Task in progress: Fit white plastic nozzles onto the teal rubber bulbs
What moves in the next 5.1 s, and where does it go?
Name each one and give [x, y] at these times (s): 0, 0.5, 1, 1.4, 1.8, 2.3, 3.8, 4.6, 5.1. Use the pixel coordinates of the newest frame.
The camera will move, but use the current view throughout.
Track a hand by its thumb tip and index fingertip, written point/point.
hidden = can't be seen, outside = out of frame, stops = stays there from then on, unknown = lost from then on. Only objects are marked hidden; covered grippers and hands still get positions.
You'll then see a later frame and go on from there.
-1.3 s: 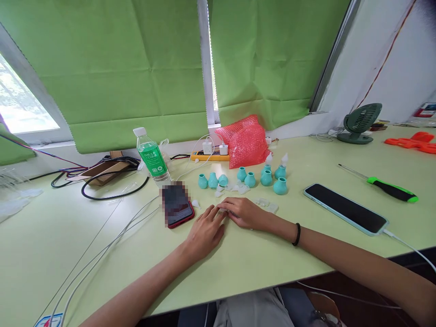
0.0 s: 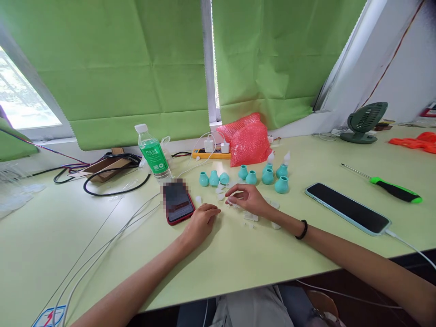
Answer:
translucent plastic nozzle base: [232, 203] [232, 205] [227, 210] [225, 207] [224, 205] [224, 203] [226, 206] [224, 211] [223, 209]
left hand: [213, 215]/[224, 214] [228, 219]/[228, 215] [225, 217]/[225, 211] [219, 210]/[218, 204] [220, 209]/[219, 203] [219, 208]/[222, 204] [219, 207]/[221, 201] [221, 211]/[226, 212] [223, 215]/[226, 206]
right hand: [228, 199]/[227, 197] [228, 198]/[227, 195] [224, 207]/[229, 200] [224, 203]/[225, 201] [225, 207]/[227, 200] [225, 207]/[226, 196] [223, 215]/[227, 204] [237, 193]/[238, 173] [251, 178]/[256, 174]

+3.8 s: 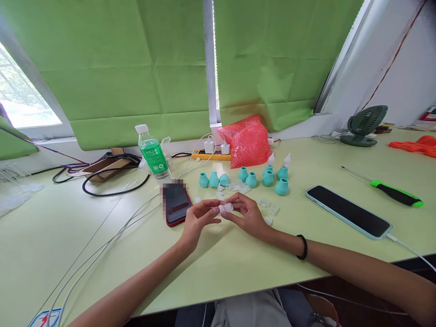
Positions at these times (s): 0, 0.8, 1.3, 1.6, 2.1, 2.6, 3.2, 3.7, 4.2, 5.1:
teal rubber bulb: [251, 180] [251, 180] [252, 180] [252, 175] [241, 208] [237, 214] [237, 214] [237, 217] [237, 216] [208, 230]
translucent plastic nozzle base: [226, 208] [224, 213] [223, 211] [223, 210] [221, 210] [223, 215] [221, 214] [222, 218] [221, 216] [214, 208]
left hand: [219, 209]/[221, 203] [221, 213]/[227, 214] [223, 217]/[226, 208] [219, 207]/[226, 208] [223, 213]/[226, 216] [228, 218]/[228, 221] [224, 216]/[222, 225] [227, 224]/[223, 227] [227, 220]/[225, 219] [219, 206]/[219, 209]
right hand: [223, 217]/[227, 206] [237, 195]/[238, 174] [251, 179]/[256, 176] [250, 178]/[252, 172] [236, 207]/[237, 207] [233, 216]/[237, 214] [235, 215]/[231, 211] [235, 224]/[232, 223] [231, 227]/[227, 218] [228, 210]/[218, 201]

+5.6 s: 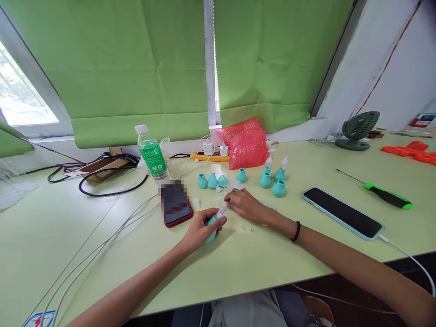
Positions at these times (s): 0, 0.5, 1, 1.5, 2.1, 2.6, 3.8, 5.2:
teal rubber bulb: [211, 230] [209, 230] [210, 222] [213, 228] [215, 233] [214, 233] [225, 213] [259, 188]
translucent plastic nozzle base: [221, 213] [220, 211] [219, 216] [222, 221] [223, 225] [222, 224] [234, 197] [261, 178]
white plastic nozzle tip: hidden [226, 203] [227, 211] [228, 218] [228, 221] [227, 221] [239, 187] [263, 173]
left hand: [227, 219]/[227, 223] [220, 211]/[222, 224] [226, 221]/[227, 221] [224, 226]/[227, 218] [223, 228]/[226, 219] [224, 228]/[226, 221] [223, 219]/[222, 201] [216, 213]/[218, 210]
right hand: [228, 204]/[225, 204] [228, 205]/[221, 201] [235, 214]/[227, 209] [235, 219]/[225, 215] [235, 222]/[226, 220] [233, 222]/[226, 219] [237, 189]/[237, 195] [228, 209]/[220, 191]

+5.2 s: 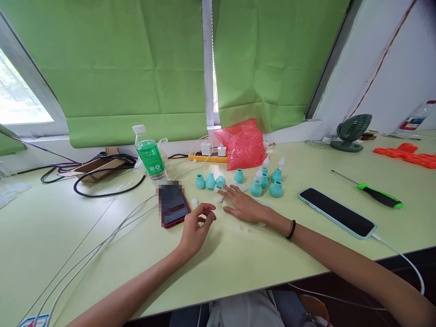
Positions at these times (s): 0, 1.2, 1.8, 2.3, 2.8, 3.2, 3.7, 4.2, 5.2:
translucent plastic nozzle base: hidden [229, 199] [228, 199] [227, 206] [223, 214] [223, 213] [223, 209] [222, 209] [221, 215]
left hand: [213, 214]/[215, 211] [223, 232]/[231, 221] [222, 228]/[230, 226] [223, 226]/[225, 222] [220, 218]/[220, 216] [220, 217]/[221, 211] [219, 217]/[221, 204] [219, 220]/[223, 208] [220, 215]/[223, 220]
right hand: [226, 209]/[218, 192] [226, 199]/[220, 194] [224, 202]/[222, 194] [229, 210]/[223, 204] [225, 219]/[221, 213] [225, 219]/[221, 211] [225, 211]/[224, 207] [224, 212]/[225, 208] [225, 222]/[220, 212]

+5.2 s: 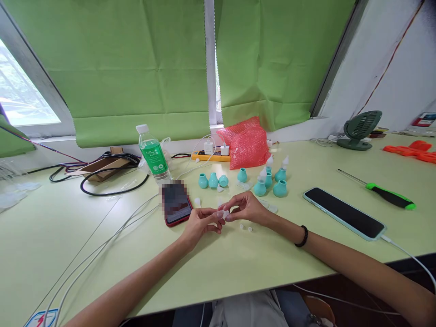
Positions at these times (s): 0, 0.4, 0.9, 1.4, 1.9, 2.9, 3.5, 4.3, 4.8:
teal rubber bulb: [223, 181] [223, 181] [223, 180] [236, 209] [236, 215] [237, 217] [238, 200] [239, 211] [238, 215]
translucent plastic nozzle base: [224, 214] [223, 209] [215, 205] [220, 209] [221, 214] [223, 222] [227, 189] [223, 207] [223, 209]
left hand: [223, 214]/[226, 219] [222, 211]/[223, 217] [219, 209]/[216, 205] [220, 210]/[224, 205] [222, 213]/[222, 216] [228, 229]/[230, 225] [228, 223]/[229, 204] [213, 205]/[209, 193] [215, 207]/[211, 204]
right hand: [228, 221]/[224, 211] [226, 202]/[221, 197] [225, 186]/[222, 177] [243, 215]/[229, 208] [240, 222]/[227, 211] [230, 232]/[228, 223] [230, 197]/[230, 199] [231, 214]/[230, 209] [230, 218]/[227, 210]

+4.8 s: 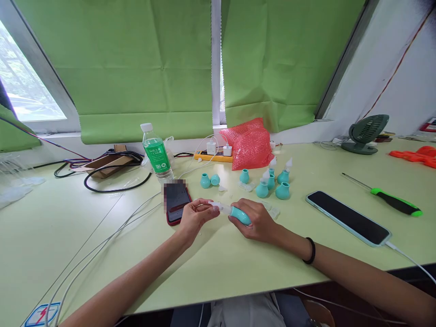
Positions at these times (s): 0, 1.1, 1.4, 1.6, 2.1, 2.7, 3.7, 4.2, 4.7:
teal rubber bulb: [240, 215] [243, 202] [232, 171] [228, 175] [229, 174] [227, 183] [227, 173] [228, 178] hidden
translucent plastic nozzle base: [225, 209] [232, 199] [227, 163] [225, 166] [228, 164] [217, 184] [221, 171] [226, 169] [232, 168]
white plastic nozzle tip: [217, 205] [223, 197] [224, 158] [225, 160] [228, 159] [212, 184] [215, 168] [224, 165] [233, 162]
left hand: [218, 207]/[213, 204] [219, 208]/[220, 201] [233, 240]/[239, 226] [235, 242]/[240, 227] [236, 245]/[239, 234] [235, 244]/[236, 237] stops
right hand: [232, 218]/[230, 210] [232, 204]/[232, 198] [227, 167]/[230, 167] [227, 171]/[228, 168] [231, 172]/[234, 160] [222, 199]/[219, 190] [220, 175]/[225, 174] [219, 159]/[219, 149] [210, 177]/[209, 171]

